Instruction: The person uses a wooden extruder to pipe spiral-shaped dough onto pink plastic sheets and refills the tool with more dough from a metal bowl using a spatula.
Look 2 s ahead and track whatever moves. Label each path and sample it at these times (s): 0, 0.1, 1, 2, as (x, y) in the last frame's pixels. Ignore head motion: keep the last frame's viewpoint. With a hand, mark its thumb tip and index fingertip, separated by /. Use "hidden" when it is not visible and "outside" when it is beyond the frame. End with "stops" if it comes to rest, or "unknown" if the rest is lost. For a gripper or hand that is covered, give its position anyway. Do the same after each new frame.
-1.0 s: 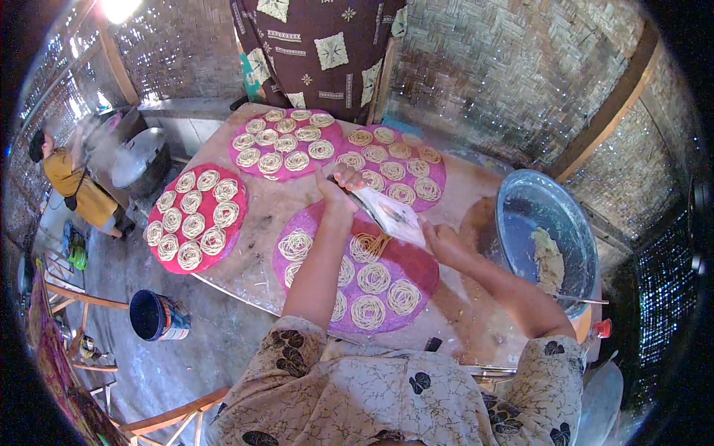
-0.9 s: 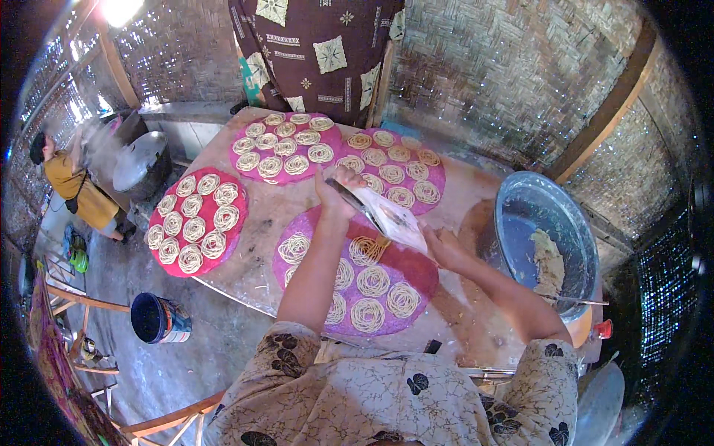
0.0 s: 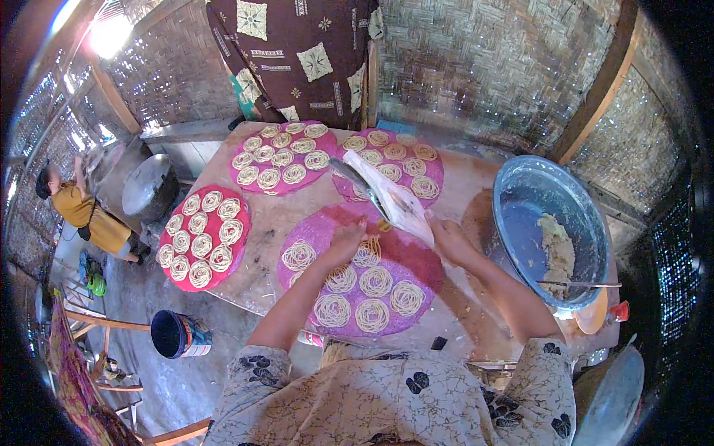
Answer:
wooden dough extruder: (386, 200) (390, 199) (398, 295) (478, 182)
left hand: (364, 227)/(367, 230) (364, 237)/(361, 228) (437, 307)/(447, 288) (416, 181)/(424, 154)
right hand: (429, 214)/(425, 235) (432, 212)/(426, 234) (437, 260)/(436, 260) (575, 211)/(562, 200)

